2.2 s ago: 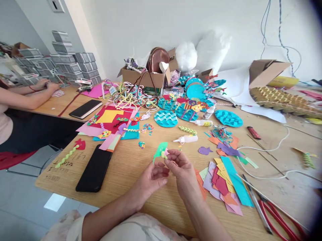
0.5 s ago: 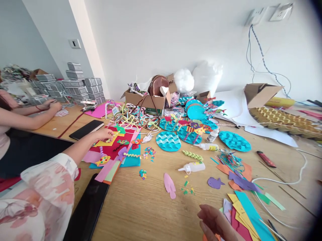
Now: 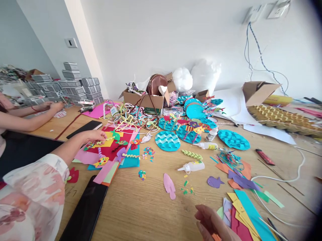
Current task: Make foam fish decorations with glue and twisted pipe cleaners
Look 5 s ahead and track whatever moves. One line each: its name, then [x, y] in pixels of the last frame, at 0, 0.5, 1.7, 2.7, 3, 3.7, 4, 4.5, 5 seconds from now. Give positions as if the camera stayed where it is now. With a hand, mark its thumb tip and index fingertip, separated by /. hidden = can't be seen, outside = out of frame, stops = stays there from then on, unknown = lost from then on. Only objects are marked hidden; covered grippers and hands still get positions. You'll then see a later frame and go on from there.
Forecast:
pink dotted foam fish: [169, 185] [169, 185] [173, 201] [177, 206] [180, 207] [169, 211] [171, 210] [173, 214] [172, 212]
white glue bottle with yellow label: [193, 167] [193, 167] [193, 167] [193, 167] [193, 167] [193, 167] [190, 166] [210, 192] [210, 206]

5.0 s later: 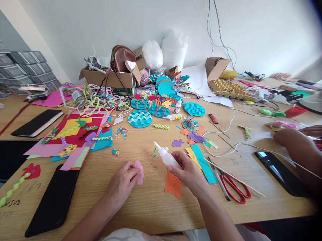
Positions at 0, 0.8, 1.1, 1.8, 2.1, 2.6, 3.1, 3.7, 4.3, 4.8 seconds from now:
pink dotted foam fish: [139, 171] [134, 173] [134, 173] [131, 177] stops
white glue bottle with yellow label: [168, 158] [164, 166] [160, 161] [144, 163] [143, 162] [142, 162] [141, 163] [141, 161] [141, 162] [141, 164]
left hand: [138, 173]/[142, 176] [154, 167]/[158, 164] [125, 181]/[135, 180] [138, 183]/[142, 177] [139, 182]/[142, 179] [140, 181]/[143, 179] [139, 181]/[144, 179] [139, 177]/[142, 179] [140, 181]/[144, 178] [140, 181]/[143, 177]
right hand: [165, 166]/[168, 160] [161, 172]/[167, 157] [157, 165]/[160, 154] [141, 168]/[145, 162] [141, 167]/[146, 163] [138, 166]/[146, 164] stops

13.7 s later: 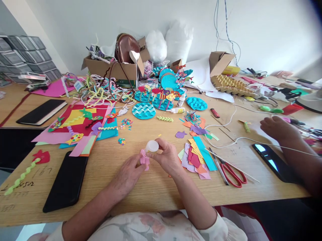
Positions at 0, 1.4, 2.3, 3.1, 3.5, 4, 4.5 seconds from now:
white glue bottle with yellow label: [151, 147] [152, 146] [152, 147] [152, 147] [151, 147] [154, 146] [172, 137]
right hand: [146, 151]/[152, 151] [146, 152]/[152, 150] [146, 153]/[151, 150] [146, 153]/[152, 150] [146, 153]/[152, 151] [148, 153]/[154, 148] [177, 134]/[177, 134]

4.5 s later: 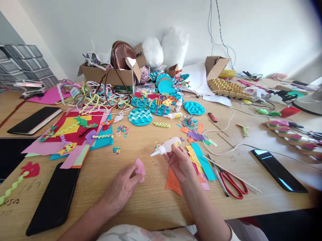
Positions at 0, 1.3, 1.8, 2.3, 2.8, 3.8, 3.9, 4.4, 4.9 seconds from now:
white glue bottle with yellow label: [168, 146] [164, 137] stops
light green twisted pipe cleaner: [162, 125] [162, 125] [161, 125] [160, 122] [150, 160] [148, 166] stops
left hand: [139, 179]/[144, 181] [128, 178]/[144, 166] [132, 177]/[143, 170] [131, 173]/[140, 168] [145, 159]/[144, 160] [133, 169]/[142, 171] [133, 171]/[143, 172] [132, 172]/[143, 169] [137, 174]/[145, 170]
right hand: [172, 144]/[173, 143] [169, 130]/[171, 129] [162, 124]/[163, 123] [165, 125]/[164, 127] [159, 164]/[158, 164] [154, 165]/[150, 169] [153, 165]/[150, 169] [151, 165]/[149, 168] [150, 165]/[149, 169]

